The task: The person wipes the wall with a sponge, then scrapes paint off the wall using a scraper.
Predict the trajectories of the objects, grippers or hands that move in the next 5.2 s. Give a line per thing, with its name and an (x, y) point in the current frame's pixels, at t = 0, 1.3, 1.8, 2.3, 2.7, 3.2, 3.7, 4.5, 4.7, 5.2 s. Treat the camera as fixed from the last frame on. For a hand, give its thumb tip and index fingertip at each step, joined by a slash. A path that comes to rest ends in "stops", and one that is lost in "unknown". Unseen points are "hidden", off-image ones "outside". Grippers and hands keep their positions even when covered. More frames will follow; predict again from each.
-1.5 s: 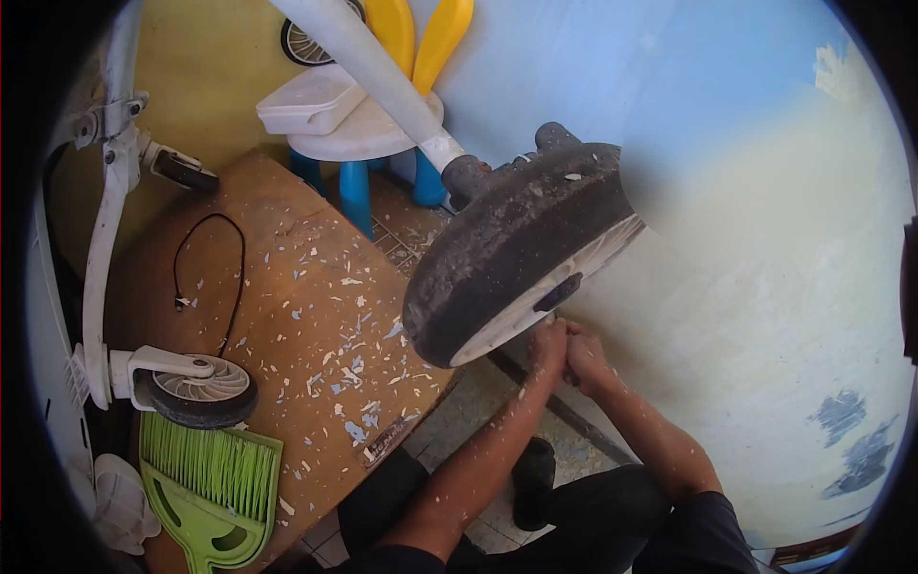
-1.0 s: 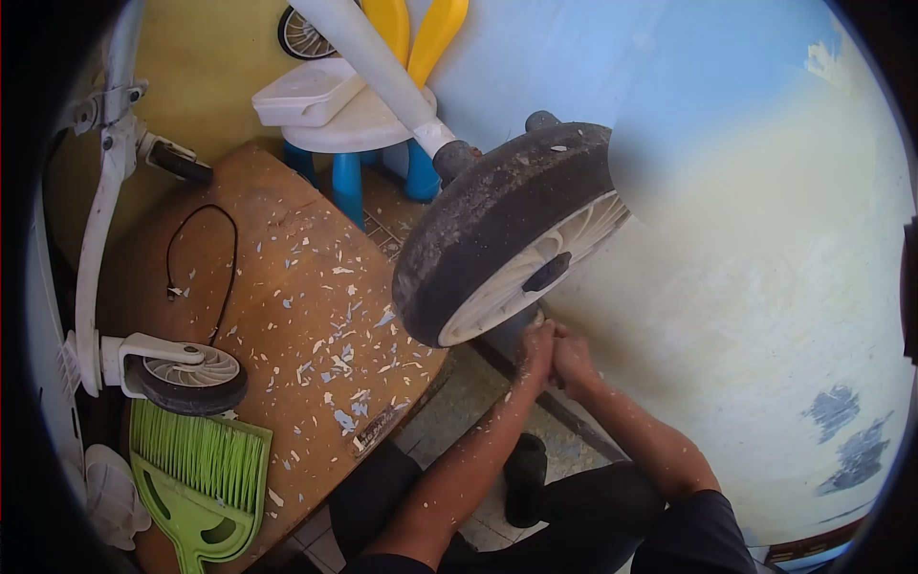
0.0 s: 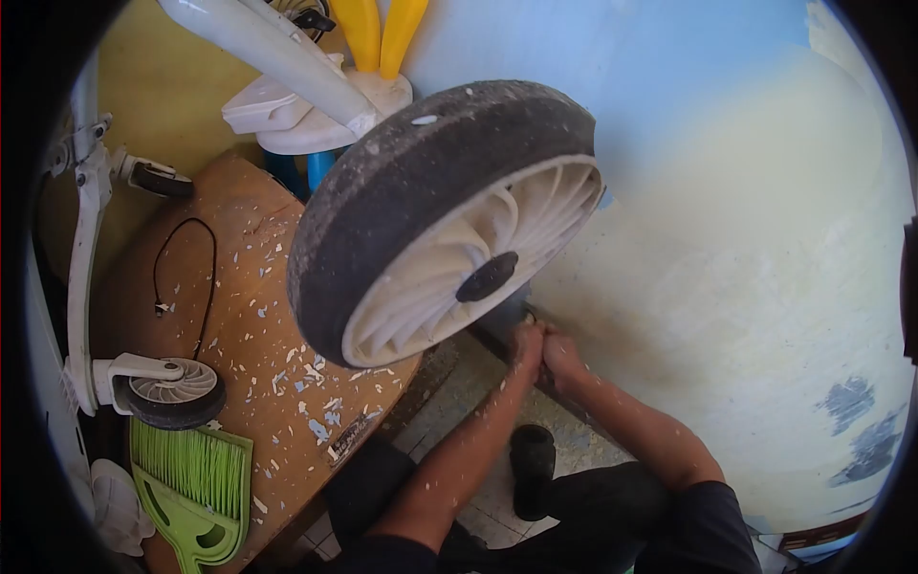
metal paint scraper: (531, 320) (557, 336) (546, 343) (531, 339) (540, 341) (527, 330) (544, 340) (523, 324) (540, 337) (517, 318)
left hand: (539, 324)/(547, 327) (564, 342)/(564, 350) (555, 351)/(551, 355) (541, 349)/(540, 343) (549, 347)/(547, 350) (540, 343)/(532, 332) (547, 344)/(539, 335) (538, 335)/(527, 321) (545, 343)/(534, 326) (535, 333)/(523, 321)
right hand: (540, 333)/(526, 330) (568, 359)/(558, 361) (555, 360)/(545, 362) (542, 362)/(536, 356) (551, 363)/(546, 353) (543, 355)/(537, 346) (550, 355)/(544, 345) (540, 347)/(536, 338) (546, 356)/(543, 345) (535, 345)/(530, 338)

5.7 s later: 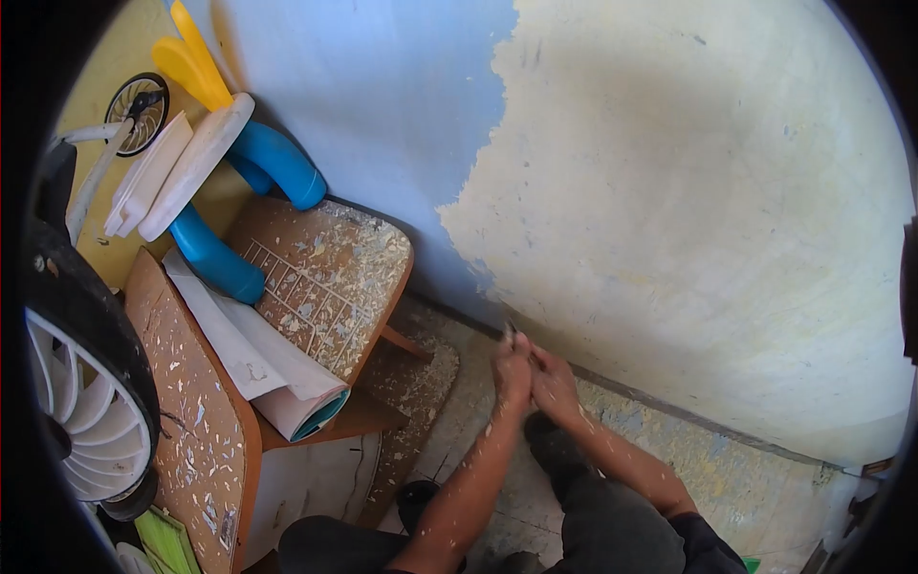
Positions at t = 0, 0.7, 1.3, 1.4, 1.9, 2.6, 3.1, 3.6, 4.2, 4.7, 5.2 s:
metal paint scraper: (509, 334) (525, 342) (599, 389) (600, 378) (652, 405) (538, 344) (547, 350) (531, 343) (525, 345) (573, 394) (675, 434)
left hand: (520, 335)/(518, 325) (530, 336)/(528, 326) (570, 337)/(523, 305) (581, 327)/(528, 294) (551, 331)/(518, 321) (516, 376)/(518, 370) (541, 349)/(550, 352) (540, 349)/(538, 348) (530, 346)/(533, 352) (543, 365)/(541, 349) (609, 397)/(603, 354)
right hand: (529, 354)/(525, 344) (536, 355)/(535, 343) (599, 414)/(606, 392) (605, 416)/(607, 397) (663, 441)/(661, 417) (567, 371)/(568, 355) (554, 383)/(561, 366) (535, 374)/(546, 358) (526, 369)/(537, 356) (570, 426)/(569, 417) (675, 477)/(684, 459)

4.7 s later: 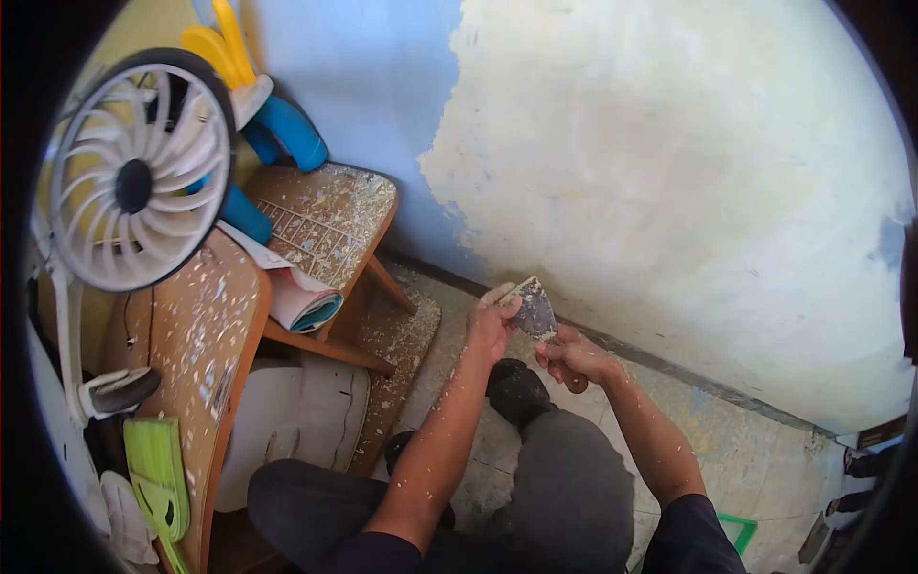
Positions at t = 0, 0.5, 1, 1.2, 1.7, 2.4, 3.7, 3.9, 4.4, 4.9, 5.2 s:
metal paint scraper: (539, 319) (633, 341) (720, 538) (685, 555) (663, 558) (676, 547) hidden hidden hidden hidden (767, 497)
left hand: (511, 295)/(510, 284) (560, 293)/(552, 259) (479, 313)/(478, 302) (477, 325)/(475, 311) (467, 350)/(468, 340) (476, 352)/(478, 344) (480, 355)/(481, 346) (479, 353)/(485, 346) (492, 357)/(488, 344) unknown
right hand: (536, 343)/(537, 339) (640, 385)/(649, 372) (710, 543)/(702, 548) (674, 563)/(672, 567) (674, 534)/(688, 530) (690, 529)/(694, 523) (683, 524)/(684, 519) (684, 525)/(686, 519) (699, 549)/(704, 542) unknown

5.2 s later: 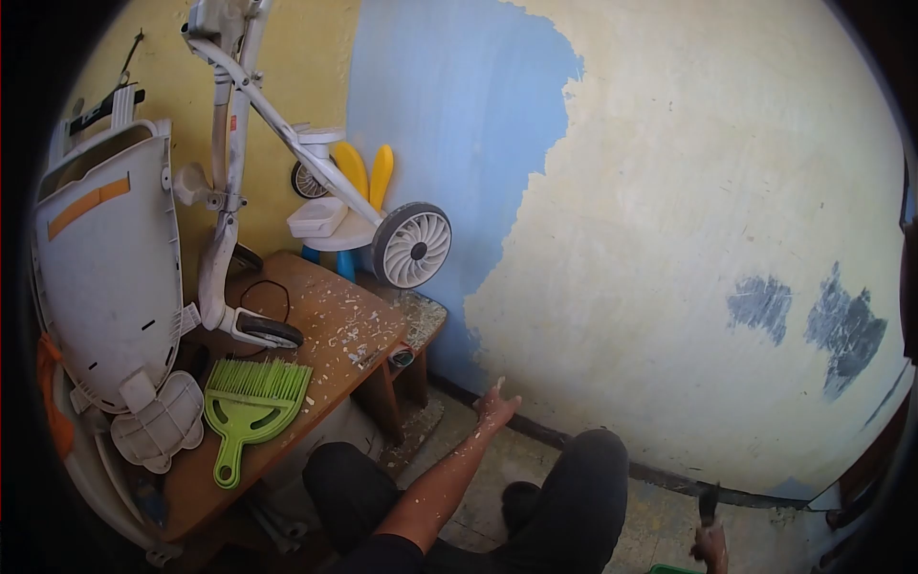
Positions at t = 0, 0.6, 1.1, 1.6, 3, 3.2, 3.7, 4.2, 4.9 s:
metal paint scraper: (709, 511) (516, 272) (513, 272) (516, 271) (503, 275) (501, 274) (506, 274) (506, 269) (505, 258)
left hand: (518, 399)/(502, 382) (500, 279)/(496, 281) (524, 279)/(520, 284) (528, 274)/(524, 286) (519, 282)/(508, 297) (515, 279)/(507, 298) (515, 279)/(512, 300) (518, 272)/(513, 292) (519, 265)/(514, 280)
right hand: (699, 528)/(704, 518) (521, 291)/(518, 295) (521, 296)/(513, 295) (521, 289)/(512, 290) (510, 302)/(504, 297) (510, 298)/(503, 292) (509, 297)/(507, 289) (514, 291)/(513, 286) (515, 285)/(514, 276)

